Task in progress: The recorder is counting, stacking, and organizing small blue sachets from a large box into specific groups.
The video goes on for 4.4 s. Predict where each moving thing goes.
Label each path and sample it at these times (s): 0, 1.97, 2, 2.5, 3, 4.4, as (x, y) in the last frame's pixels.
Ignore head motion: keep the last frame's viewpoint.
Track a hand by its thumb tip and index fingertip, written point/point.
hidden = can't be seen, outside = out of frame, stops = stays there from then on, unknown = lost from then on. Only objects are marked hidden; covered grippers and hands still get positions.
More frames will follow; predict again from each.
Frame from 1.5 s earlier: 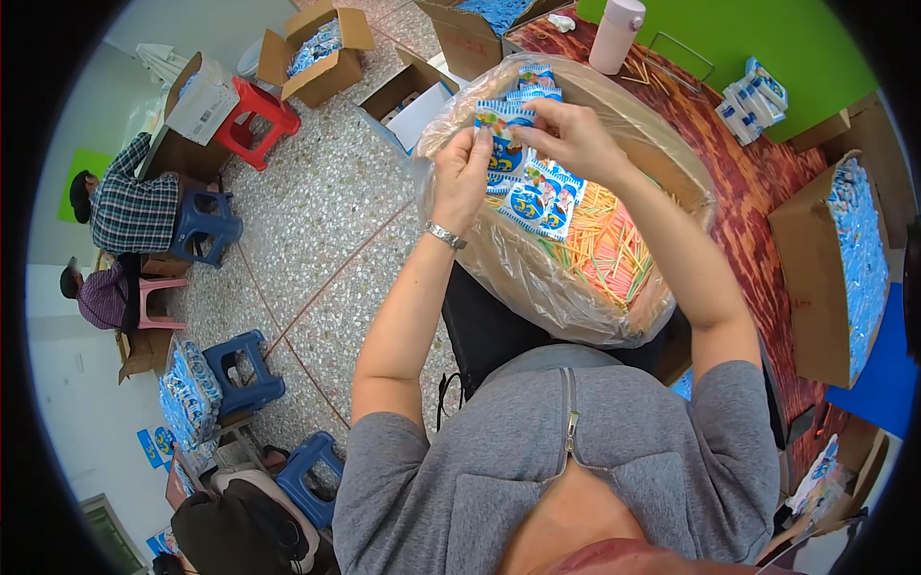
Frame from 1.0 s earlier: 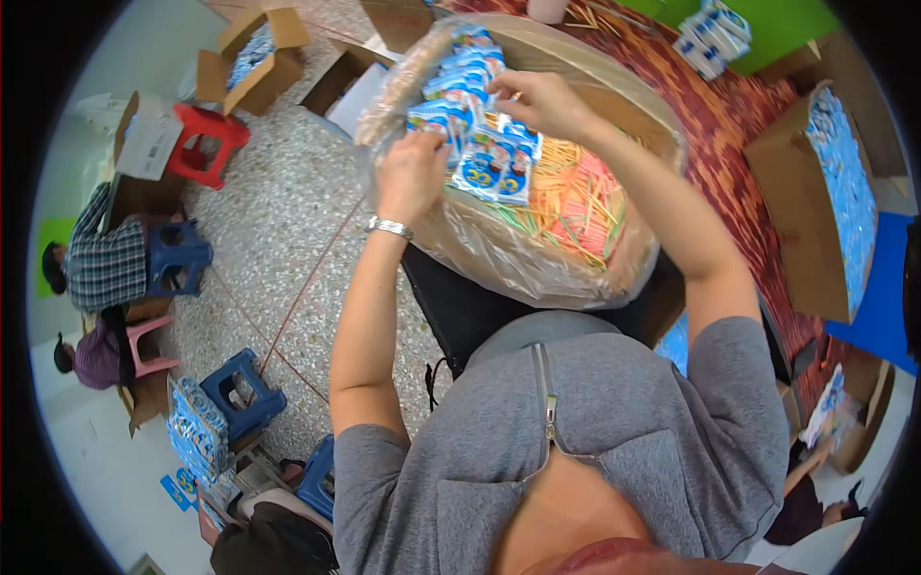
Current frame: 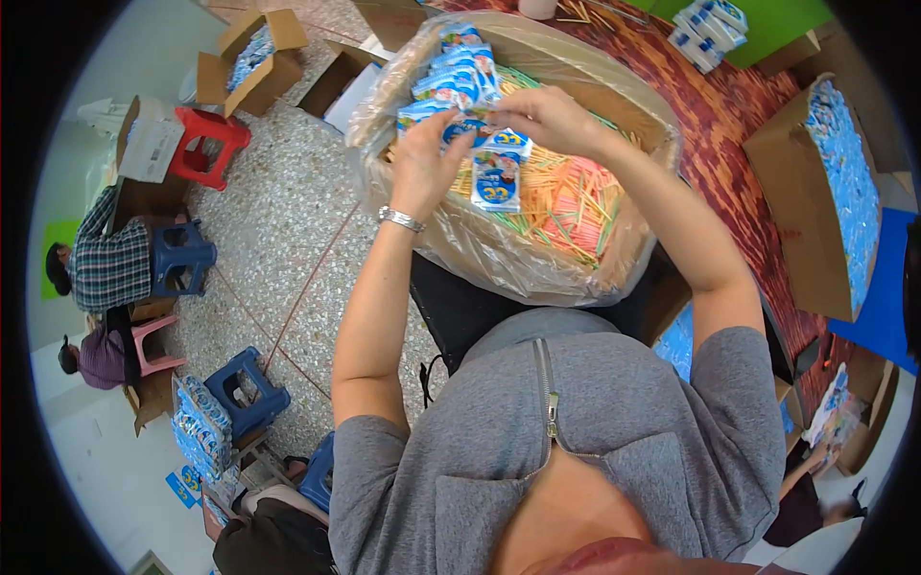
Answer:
blue and white sachet: (468, 128) (530, 107) (533, 110) (520, 104) (488, 102) (500, 120)
bunch of yellow candy sticks: hidden (560, 177) (568, 187) (566, 187) (581, 119) (547, 99)
left hand: (471, 135)/(454, 118) (532, 109)/(536, 117) (535, 111)/(538, 121) (527, 104)/(529, 117) (483, 97)/(494, 98) (514, 134)/(486, 146)
right hand: (499, 123)/(489, 115) (559, 189)/(558, 198) (552, 187)/(548, 199) (549, 175)/(541, 194) (585, 97)/(566, 104) (575, 106)/(588, 93)

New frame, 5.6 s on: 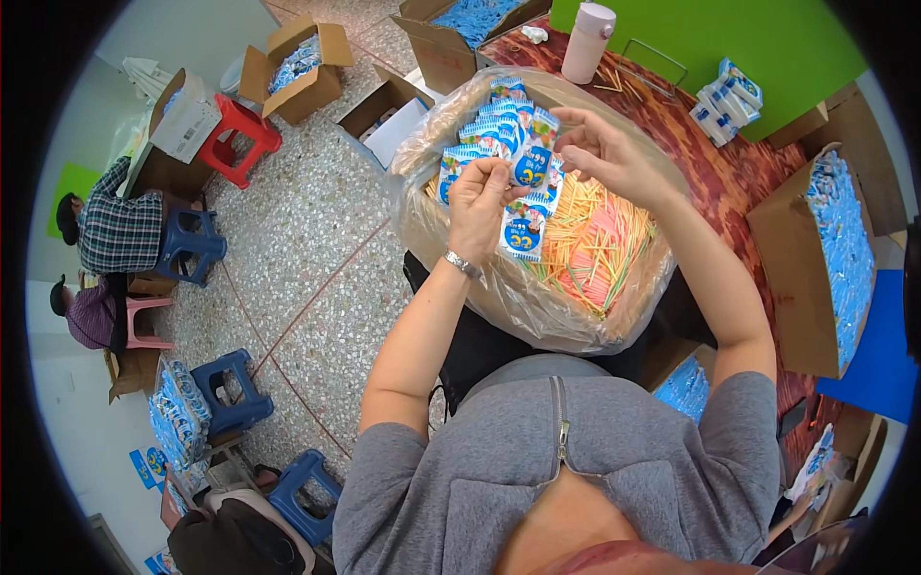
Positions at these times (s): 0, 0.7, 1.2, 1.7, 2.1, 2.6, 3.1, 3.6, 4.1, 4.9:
blue and white sachet: (534, 152) (457, 177) (461, 185) (460, 183) (460, 184) hidden hidden hidden hidden hidden
stack of blue sachets: (495, 129) (495, 129) (490, 141) (488, 141) (487, 143) (480, 162) (470, 180) (481, 116) (671, 141) (749, 263)
left hand: (501, 166)/(508, 168) (464, 187)/(455, 173) (458, 193)/(456, 155) (458, 193)/(457, 160) (460, 193)/(459, 155) (457, 198)/(452, 136) (459, 202)/(455, 142) (480, 132)/(463, 84) (684, 132)/(674, 80) (723, 274)/(737, 217)
right hand: (564, 153)/(554, 123) (453, 167)/(457, 154) (524, 120)/(535, 110) (517, 103)/(531, 100) (508, 113)/(524, 107) (497, 134)/(489, 123) (482, 214)/(481, 140) (482, 145)/(494, 85) (678, 150)/(660, 113) (734, 276)/(769, 253)

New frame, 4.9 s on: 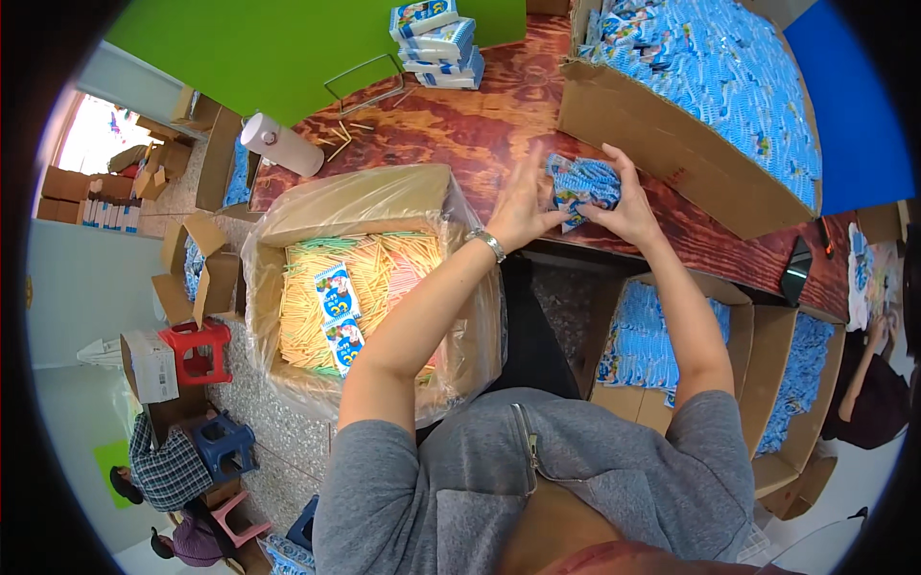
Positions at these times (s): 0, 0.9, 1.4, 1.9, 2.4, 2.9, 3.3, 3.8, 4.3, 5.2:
stack of blue sachets: (583, 187) (593, 193) (588, 191) (581, 197) (584, 186) (591, 188) (591, 193) (594, 184) (591, 182) (567, 177)
blue and white sachet: hidden (575, 168) (577, 145) (576, 155) hidden hidden hidden hidden hidden hidden
left hand: (567, 220)/(537, 146) (572, 171)/(568, 162) (565, 153)/(572, 139) (583, 144)/(576, 142) (569, 232)/(562, 151) (576, 238)/(572, 156) (577, 235)/(574, 158) (588, 238)/(578, 157) (593, 235)/(574, 157) (568, 217)/(564, 174)
right hand: (585, 207)/(607, 147) (589, 214)/(604, 169) (584, 213)/(600, 169) (580, 217)/(591, 174) (583, 213)/(598, 163) (582, 223)/(617, 147) (580, 230)/(624, 152) (591, 209)/(646, 165) (630, 174)/(603, 150) (563, 216)/(599, 144)

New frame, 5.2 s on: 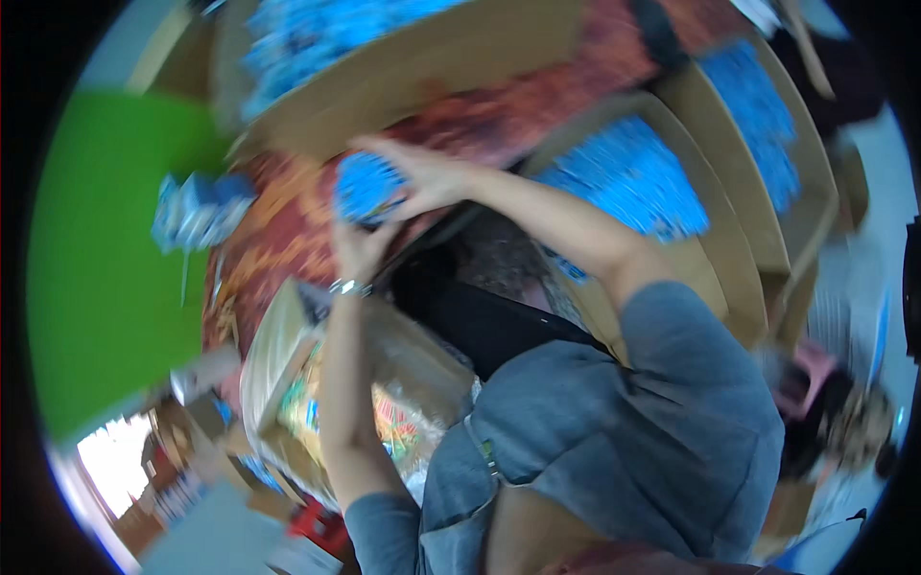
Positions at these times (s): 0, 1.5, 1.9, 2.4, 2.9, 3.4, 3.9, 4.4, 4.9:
stack of blue sachets: (368, 188) (655, 238) (659, 233) hidden hidden hidden hidden hidden hidden
blue and white sachet: (327, 414) (327, 414) (327, 414) (327, 414) (330, 403) (326, 400) (316, 461) (316, 451) (326, 448)
left hand: (403, 214)/(370, 184) (555, 345)/(551, 302) (531, 393)/(523, 372) (450, 479)/(444, 481) (405, 481)/(401, 482) (414, 469)/(407, 470) (320, 447)/(324, 436) (341, 424)/(346, 435) (342, 437)/(346, 440)
right hand: (394, 223)/(358, 141) (638, 240)/(680, 240) (657, 234)/(677, 228) (352, 406)/(349, 404) (317, 387)/(308, 370) (313, 382)/(313, 373) (307, 453)/(303, 442) (320, 447)/(308, 446) (353, 351)/(344, 344)

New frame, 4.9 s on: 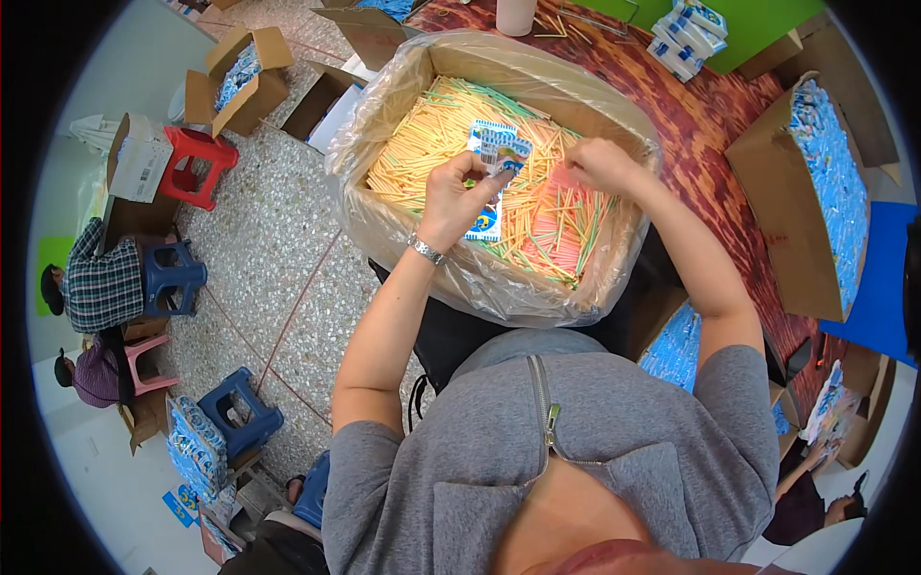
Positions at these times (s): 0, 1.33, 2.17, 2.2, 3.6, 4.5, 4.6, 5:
blue and white sachet: (505, 158) (492, 146) (485, 142) (487, 139) (436, 72) stops
bunch of pink candy sticks: (568, 175) (524, 131) (490, 127) (490, 127) hidden hidden hidden hidden
blue and white sachet: (486, 137) (486, 137) hidden hidden (485, 152) (506, 134) (505, 137) (497, 138)
left hand: (509, 177)/(494, 181) (501, 170)/(481, 166) (496, 168)/(479, 152) (497, 166)/(481, 149) (459, 124)/(445, 108) (509, 155)/(491, 162) (500, 159)/(483, 165) (496, 162)/(485, 165)
right hand: (572, 175)/(571, 164) (536, 136)/(552, 127) (511, 130)/(502, 96) (505, 123)/(493, 86) (496, 125)/(505, 115) (517, 127)/(514, 118) (533, 134)/(520, 127) (565, 194)/(570, 175)

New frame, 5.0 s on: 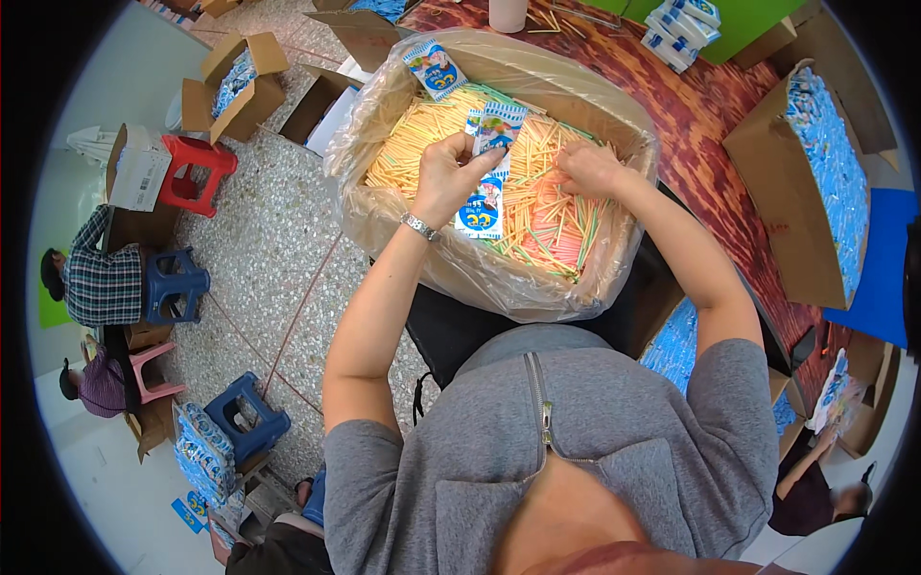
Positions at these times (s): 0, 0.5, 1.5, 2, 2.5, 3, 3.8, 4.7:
blue and white sachet: (497, 132) (492, 129) (489, 132) (482, 106) (435, 74) stops
bunch of pink candy sticks: (563, 178) (560, 145) (512, 113) hidden hidden hidden hidden hidden
blue and white sachet: (481, 206) (481, 206) (481, 206) (481, 206) (477, 199) (474, 193) (501, 145) (506, 151)
left hand: (496, 156)/(486, 159) (495, 151)/(484, 158) (498, 151)/(479, 145) (487, 130)/(478, 124) (438, 89)/(430, 95) (443, 114)/(431, 106) (503, 163)/(490, 170) (506, 166)/(492, 178)
right hand: (567, 187)/(572, 168) (554, 151)/(560, 150) (530, 122)/(546, 101) (493, 101)/(477, 73) (487, 179)/(492, 157) (483, 172)/(485, 160) (516, 137)/(512, 128) (581, 184)/(575, 183)

